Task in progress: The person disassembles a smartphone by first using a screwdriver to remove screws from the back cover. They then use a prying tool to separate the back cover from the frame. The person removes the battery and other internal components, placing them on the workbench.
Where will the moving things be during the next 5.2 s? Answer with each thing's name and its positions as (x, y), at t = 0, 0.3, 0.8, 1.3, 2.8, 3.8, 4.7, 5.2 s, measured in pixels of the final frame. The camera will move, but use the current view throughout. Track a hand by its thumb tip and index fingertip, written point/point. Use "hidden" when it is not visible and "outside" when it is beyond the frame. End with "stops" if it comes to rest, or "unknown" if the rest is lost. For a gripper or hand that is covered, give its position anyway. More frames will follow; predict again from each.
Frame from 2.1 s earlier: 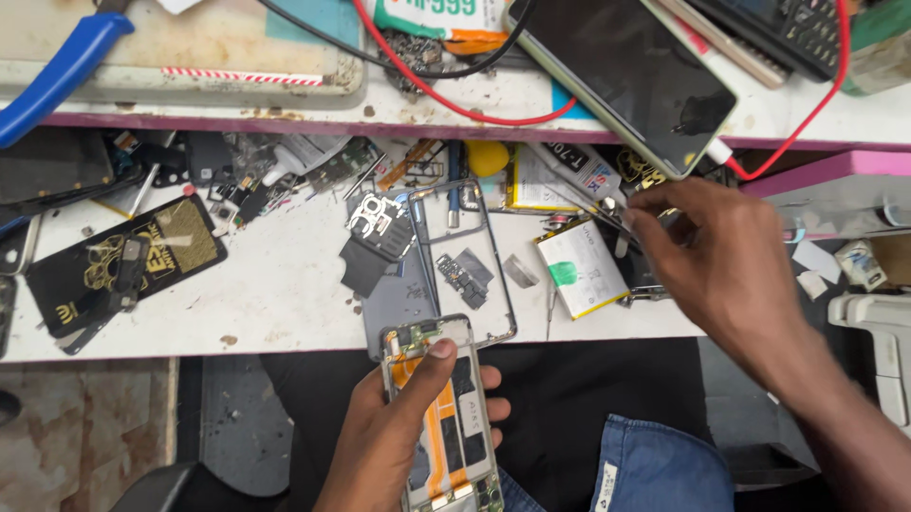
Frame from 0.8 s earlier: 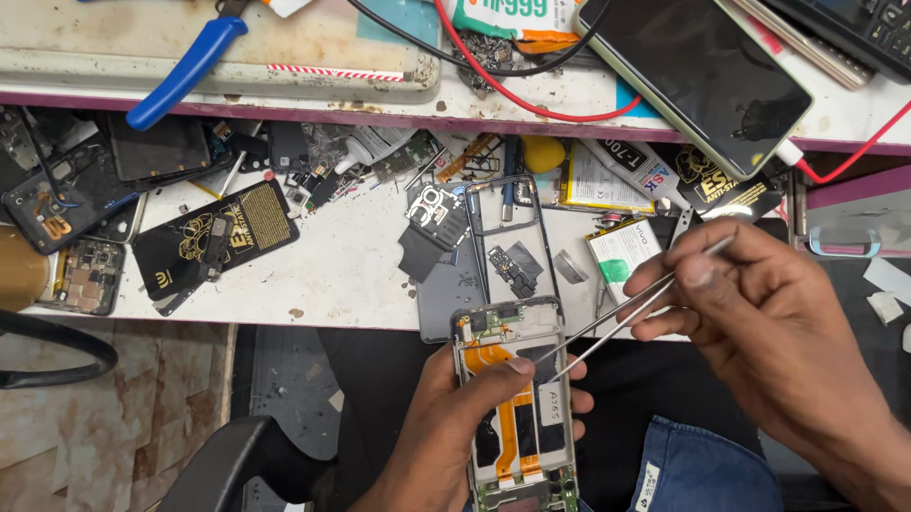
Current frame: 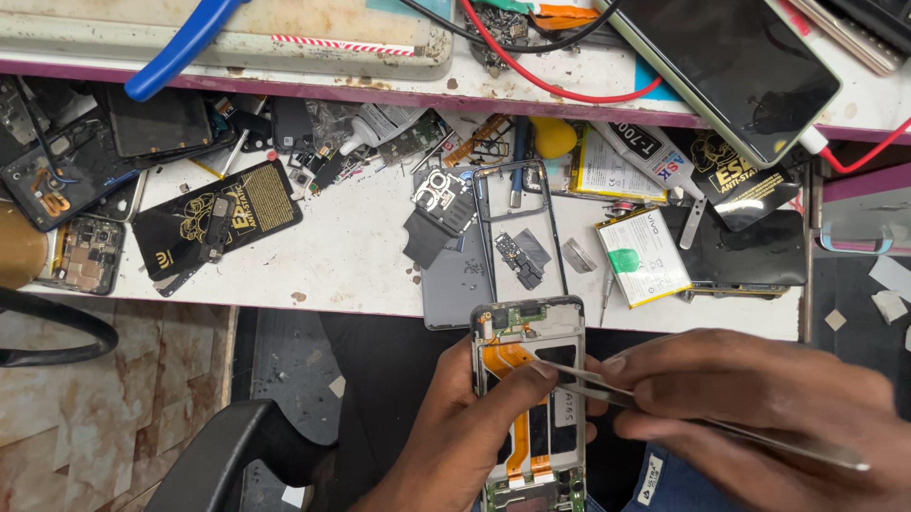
opened smartphone chassis with orange flex cable: (532, 415) (544, 420) (549, 429) (561, 438) (550, 425) (524, 430) (530, 427) (540, 428)
long metal tweezers: (705, 418) (725, 332) (712, 329) (666, 340) (688, 328) (680, 317) (694, 316) (691, 335)
left hand: (552, 360)/(574, 344) (544, 374)/(571, 345) (561, 373)/(582, 350) (588, 395)/(604, 400) (574, 385)/(587, 382) (513, 321)/(574, 354) (535, 344)/(576, 349) (556, 393)/(582, 357)
right hand: (643, 419)/(650, 385) (698, 350)/(711, 320) (694, 340)/(682, 317) (677, 306)/(653, 327) (707, 322)/(659, 324) (688, 309)/(645, 319) (719, 313)/(682, 292) (697, 349)/(669, 323)

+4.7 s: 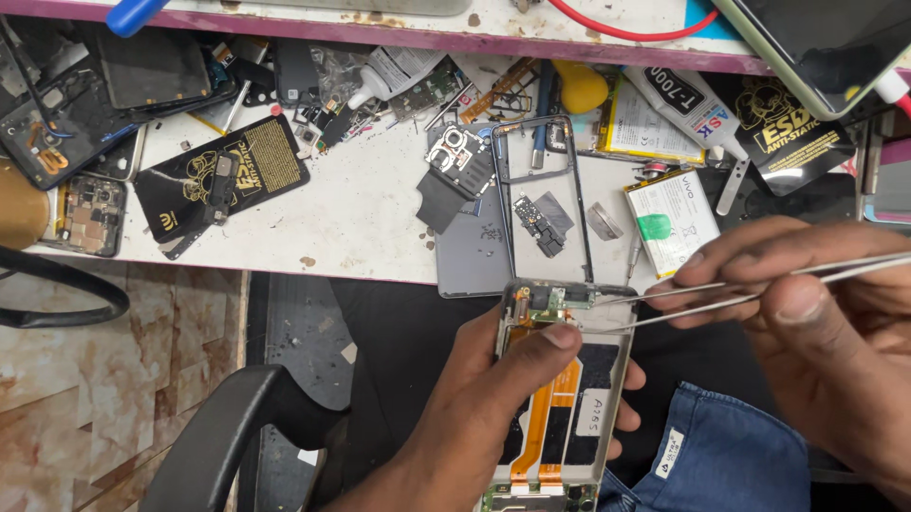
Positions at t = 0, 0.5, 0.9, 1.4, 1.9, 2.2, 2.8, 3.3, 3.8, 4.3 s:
opened smartphone chassis with orange flex cable: (559, 410) (569, 410) (582, 420) (590, 414) (591, 412) (594, 411) (595, 412) (588, 407) (578, 410) (598, 422)
long metal tweezers: (762, 287) (759, 311) (754, 291) (753, 292) (748, 292) (736, 290) (726, 285) (737, 294) (769, 279) (732, 275)
left hand: (568, 318)/(611, 323) (590, 373)/(618, 332) (606, 396)/(625, 395) (619, 413)/(635, 388) (604, 417)/(620, 395) (613, 422)/(624, 411) (616, 428)/(618, 411) (610, 417)/(615, 398) (605, 384)/(621, 366) (614, 411)/(633, 407)
right hand: (794, 284)/(747, 259) (766, 327)/(730, 296) (755, 299)/(712, 289) (759, 293)/(708, 291) (737, 297)/(693, 287) (737, 288)/(689, 289) (732, 274)/(684, 286) (741, 291)/(695, 293) (781, 290)/(735, 273) (744, 267)/(694, 291)

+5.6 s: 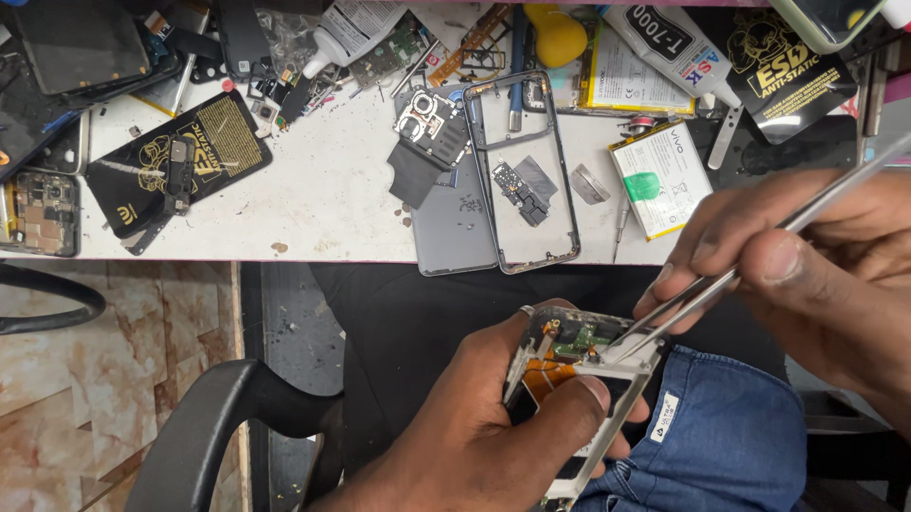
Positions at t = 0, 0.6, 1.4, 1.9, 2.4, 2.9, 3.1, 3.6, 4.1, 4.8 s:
opened smartphone chassis with orange flex cable: (576, 410) (551, 409) (536, 390) (562, 385) (575, 424) (581, 426) (579, 428) (568, 432) (572, 432) (548, 407)
long metal tweezers: (762, 245) (765, 249) (703, 238) (797, 265) (774, 305) (751, 297) (753, 288) (748, 280) (756, 288) (734, 264)
left hand: (599, 381)/(622, 369) (574, 356)/(608, 326) (553, 328)/(581, 290) (589, 393)/(608, 348) (598, 405)/(628, 362) (580, 410)/(630, 343) (574, 402)/(619, 336) (559, 393)/(633, 332) (570, 397)/(627, 330) (566, 349)/(596, 318)
right hand: (760, 251)/(707, 264) (803, 247)/(747, 228) (738, 216)/(674, 226) (852, 231)/(820, 219) (843, 308)/(801, 264) (814, 301)/(776, 256) (811, 289)/(774, 245) (805, 281)/(782, 234) (836, 280)/(789, 250) (791, 254)/(763, 238)

